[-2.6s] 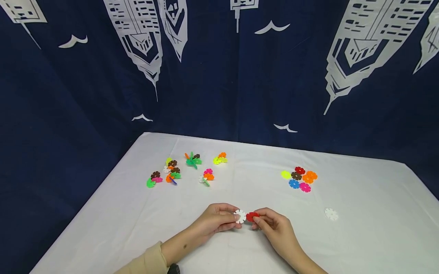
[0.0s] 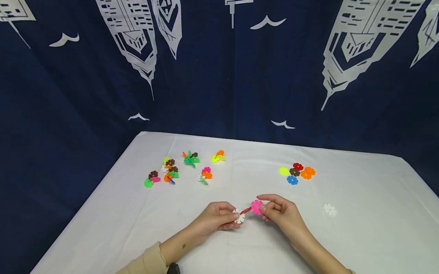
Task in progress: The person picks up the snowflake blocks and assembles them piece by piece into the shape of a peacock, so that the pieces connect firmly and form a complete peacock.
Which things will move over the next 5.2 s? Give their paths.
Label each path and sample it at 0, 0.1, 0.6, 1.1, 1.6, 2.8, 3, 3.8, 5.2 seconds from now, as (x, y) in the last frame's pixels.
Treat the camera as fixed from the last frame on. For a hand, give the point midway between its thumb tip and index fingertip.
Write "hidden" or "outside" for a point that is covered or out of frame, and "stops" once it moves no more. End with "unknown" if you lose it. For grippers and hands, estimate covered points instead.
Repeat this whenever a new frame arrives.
white snowflake block: (239, 216) (238, 216) (233, 211) (229, 210) (231, 213) (230, 211) (230, 210) (232, 211) (232, 220)
pink snowflake block: (257, 207) (258, 207) (253, 211) (250, 214) (252, 211) (248, 208) (247, 206) (246, 201) (239, 201)
white snowflake block: (330, 209) (330, 209) (330, 209) (330, 209) (330, 209) (330, 209) (330, 209) (331, 207) (251, 211)
left hand: (244, 215) (244, 215) (246, 214) (246, 213) (248, 217) (248, 214) (247, 211) (243, 203) (243, 210)
right hand: (263, 203) (263, 203) (258, 210) (256, 214) (258, 212) (279, 196) (324, 194) (332, 207) (256, 215)

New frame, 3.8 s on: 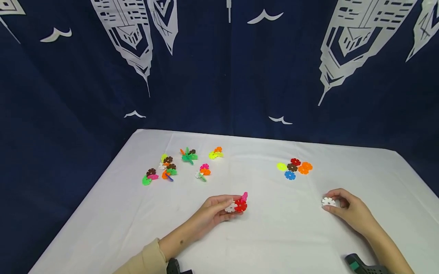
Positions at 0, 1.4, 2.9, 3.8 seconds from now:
white snowflake block: (230, 207) (231, 216) stops
pink snowflake block: (245, 197) (238, 198) stops
white snowflake block: (329, 202) (250, 207) (252, 202) (246, 207)
right hand: (329, 201) (254, 211) (255, 204) (250, 209)

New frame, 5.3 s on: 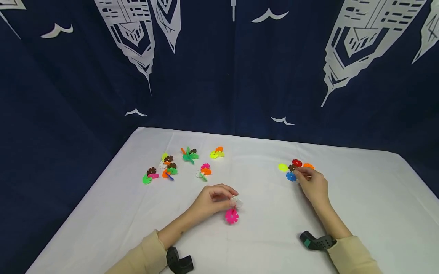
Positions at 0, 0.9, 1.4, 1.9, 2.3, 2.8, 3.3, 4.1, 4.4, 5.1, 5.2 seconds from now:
white snowflake block: (233, 201) (234, 204) (235, 204) (237, 204) (236, 204) (236, 203) (228, 196) (167, 193) (156, 196) (148, 201) (148, 201)
red snowflake block: (233, 211) (233, 211) (234, 211) (236, 212) (236, 211) (236, 212) (228, 205) (171, 200) (165, 201) (156, 203) (156, 203)
pink snowflake block: (232, 217) (232, 217) (233, 216) (236, 218) (235, 218) (235, 219) (227, 213) (172, 206) (169, 207) (163, 209) (163, 209)
blue snowflake block: (291, 176) (293, 178) (269, 189) (248, 204) (246, 206) (245, 206) (237, 198) (177, 193) (164, 193) (145, 200) (145, 200)
left hand: (239, 203) (239, 205) (238, 205) (239, 205) (240, 205) (241, 206) (229, 198) (172, 195) (163, 199) (181, 179) (206, 175)

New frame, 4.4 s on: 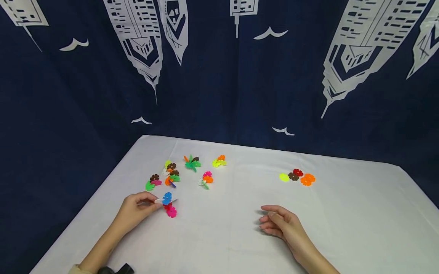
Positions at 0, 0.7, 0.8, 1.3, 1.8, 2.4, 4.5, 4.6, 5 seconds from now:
white snowflake block: (160, 201) (151, 206) stops
red snowflake block: (168, 206) (159, 208) stops
blue snowflake block: (167, 199) (148, 204) stops
yellow snowflake block: (284, 177) (284, 177) (284, 177) (284, 177) (282, 175) (258, 197) (235, 211) stops
orange snowflake block: (309, 178) (309, 178) (309, 178) (309, 178) (309, 178) (304, 184) (244, 209) (245, 210) (241, 221)
left hand: (166, 205) (185, 185) (209, 181) (282, 169) (287, 175) (263, 197) (240, 210) stops
right hand: (269, 210) (295, 192) (305, 183) (318, 176) (316, 177) (304, 188) (295, 185) (308, 179) (307, 184)

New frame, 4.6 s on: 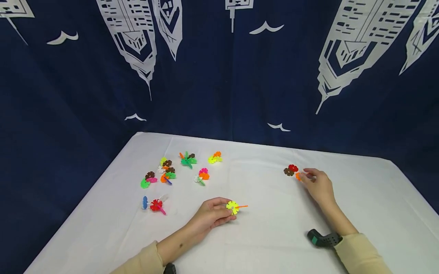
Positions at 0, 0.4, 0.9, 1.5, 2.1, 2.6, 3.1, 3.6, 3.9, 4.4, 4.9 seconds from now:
yellow snowflake block: (233, 207) (234, 208) (236, 214) (237, 217) (236, 217) (235, 221) (234, 218) (232, 218) (234, 222) (235, 222) (240, 209)
orange snowflake block: (242, 206) (239, 217) (236, 225) (235, 228) (233, 227) (230, 229) (230, 227) (227, 227) (228, 230) (228, 230) (232, 213)
orange snowflake block: (299, 177) (298, 180) (252, 210) (248, 211) (247, 212) (245, 217) (245, 214) (255, 208) (244, 219) (243, 219) (250, 209)
left hand: (237, 206) (238, 209) (239, 212) (239, 214) (239, 214) (239, 218) (239, 216) (237, 216) (238, 218) (239, 218) (245, 211)
right hand: (304, 174) (303, 179) (259, 209) (254, 211) (253, 212) (249, 218) (248, 217) (255, 212) (248, 220) (246, 221) (252, 212)

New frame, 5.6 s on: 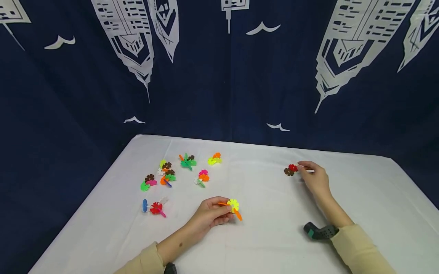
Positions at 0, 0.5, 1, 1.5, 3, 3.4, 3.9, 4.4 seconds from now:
yellow snowflake block: (233, 205) (235, 208) (235, 211) (236, 215) (234, 214) (227, 214) (230, 217) (231, 219)
orange snowflake block: (224, 204) (226, 205) (226, 207) (227, 209) (228, 207) (229, 209) (231, 210) (232, 213)
orange snowflake block: (238, 215) (238, 219) (237, 222) (238, 226) (237, 224) (226, 221) (229, 224) (230, 226)
red snowflake block: (293, 168) (299, 170) (250, 207) (246, 212) (242, 213) hidden hidden hidden
brown snowflake block: (289, 171) (289, 171) (289, 171) (289, 171) (289, 172) (272, 193) (241, 212) (241, 215)
left hand: (236, 205) (238, 208) (239, 210) (241, 212) (235, 210) (232, 208) (233, 210) (234, 214)

